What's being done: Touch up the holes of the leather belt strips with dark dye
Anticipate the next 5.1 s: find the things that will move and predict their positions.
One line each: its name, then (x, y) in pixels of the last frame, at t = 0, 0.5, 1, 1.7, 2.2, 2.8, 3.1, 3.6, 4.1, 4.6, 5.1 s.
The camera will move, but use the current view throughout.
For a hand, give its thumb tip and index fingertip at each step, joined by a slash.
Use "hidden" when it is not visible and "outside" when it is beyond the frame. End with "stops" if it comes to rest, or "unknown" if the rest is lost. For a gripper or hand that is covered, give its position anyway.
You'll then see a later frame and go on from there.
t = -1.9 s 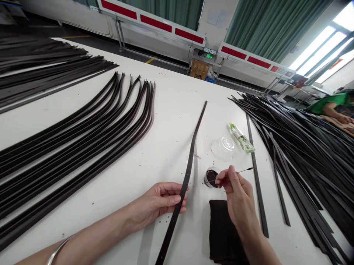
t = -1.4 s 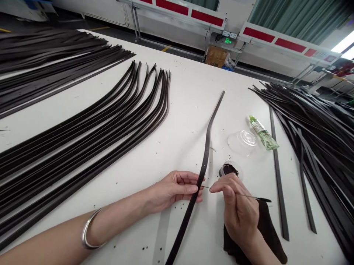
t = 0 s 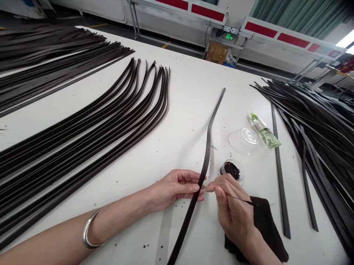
dark leather belt strip with holes: (207, 155) (207, 154) (206, 153) (213, 148) (209, 148) (209, 149) (209, 148) (206, 153) stops
thin metal dye applicator: (230, 196) (230, 196) (239, 193) (237, 167) (255, 168) (247, 168) (267, 169) (241, 193) (237, 194) (233, 195) (233, 196)
left hand: (202, 188)/(206, 181) (202, 188)/(206, 181) (201, 188)/(204, 180) (200, 189)/(197, 184) (201, 187)/(195, 182) stops
right hand: (221, 188)/(209, 194) (219, 189)/(207, 194) (229, 188)/(213, 191) (222, 159)/(227, 157) (249, 165)/(238, 171) (241, 166)/(235, 174) (264, 164)/(248, 172) (234, 187)/(219, 193) (226, 190)/(215, 194) (222, 189)/(212, 194) (222, 189)/(211, 194)

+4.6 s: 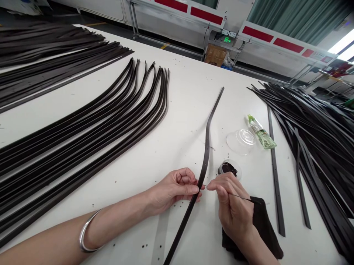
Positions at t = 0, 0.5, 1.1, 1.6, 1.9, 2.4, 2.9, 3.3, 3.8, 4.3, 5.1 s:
dark leather belt strip with holes: (206, 153) (207, 153) (207, 153) (207, 152) (205, 153) (216, 150) (211, 151) (211, 150) (211, 150) (207, 152) (207, 152)
thin metal dye applicator: (231, 194) (231, 195) (231, 196) (233, 196) (238, 192) (238, 171) (253, 169) (246, 167) (256, 169) (245, 180) (232, 196)
right hand: (221, 188)/(211, 194) (220, 189)/(210, 193) (221, 190)/(210, 193) (225, 192)/(211, 196) (227, 178)/(223, 177) (223, 163)/(227, 161) (248, 165)/(239, 174) (238, 166)/(232, 173) (250, 165)/(238, 172) (241, 177)/(227, 186) (222, 191)/(211, 196)

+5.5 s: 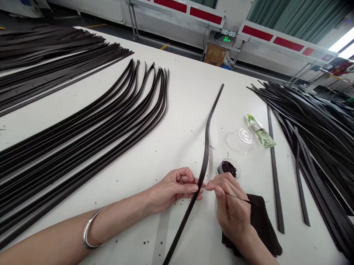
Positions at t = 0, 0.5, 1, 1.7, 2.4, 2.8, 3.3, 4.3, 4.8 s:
thin metal dye applicator: (230, 195) (235, 192) (247, 166) (255, 171) (233, 192) (231, 195) (231, 195) hidden hidden
left hand: (200, 188)/(191, 183) (200, 188)/(189, 183) (202, 185)/(190, 181) (201, 186)/(190, 181) (201, 189)/(190, 182) (201, 189)/(191, 182) (201, 189)/(191, 182) (9, 250)/(104, 221) unknown
right hand: (220, 189)/(209, 195) (228, 186)/(215, 192) (241, 164)/(234, 172) (254, 170)/(238, 178) (223, 188)/(213, 192) (219, 188)/(210, 193) (220, 190)/(209, 195) unknown

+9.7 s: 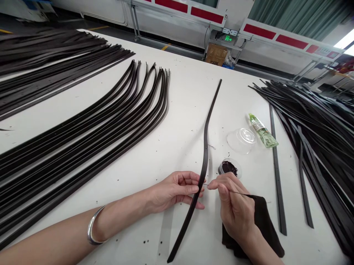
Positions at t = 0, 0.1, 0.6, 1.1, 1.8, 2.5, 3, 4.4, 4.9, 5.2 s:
thin metal dye applicator: (232, 192) (231, 190) (222, 199) (277, 205) (212, 225) (264, 165) (246, 165) (236, 190) (234, 191) (232, 192)
left hand: (202, 189)/(206, 185) (202, 189)/(204, 184) (198, 186)/(202, 181) (198, 187)/(202, 181) (196, 184)/(203, 176) (199, 183)/(204, 179) (200, 183)/(204, 180) (200, 189)/(206, 183) (200, 190)/(207, 184) (201, 190)/(208, 186)
right hand: (223, 187)/(211, 192) (226, 188)/(213, 192) (213, 197)/(202, 186) (249, 213)/(242, 198) (194, 216)/(199, 201) (263, 161)/(249, 167) (242, 163)/(234, 170) (230, 188)/(217, 193) (227, 189)/(214, 193) (223, 189)/(213, 195)

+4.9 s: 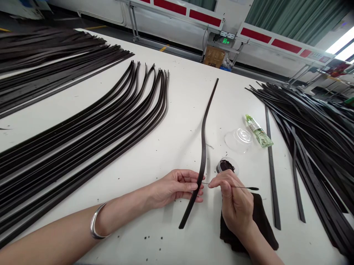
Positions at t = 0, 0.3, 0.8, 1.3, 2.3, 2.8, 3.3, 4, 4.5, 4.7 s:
dark leather belt strip with holes: (204, 144) (204, 144) (205, 144) (205, 144) (204, 146) (205, 137) (188, 160) (169, 198) (164, 191) (162, 189)
thin metal dye applicator: (231, 186) (230, 188) (229, 189) (229, 190) (259, 189) hidden hidden (208, 111) (204, 109) (204, 106)
left hand: (199, 187)/(206, 181) (200, 187)/(207, 183) (200, 187)/(206, 182) (200, 188)/(206, 182) (199, 186)/(203, 180) (199, 217)/(202, 194) outside/(160, 234) outside outside outside
right hand: (224, 185)/(213, 189) (221, 185)/(211, 190) (220, 185)/(211, 192) (219, 186)/(210, 192) (247, 181)/(228, 179) (223, 114)/(221, 118) (202, 98)/(204, 100) (203, 107)/(202, 108) (200, 102)/(199, 105) (198, 99)/(196, 103)

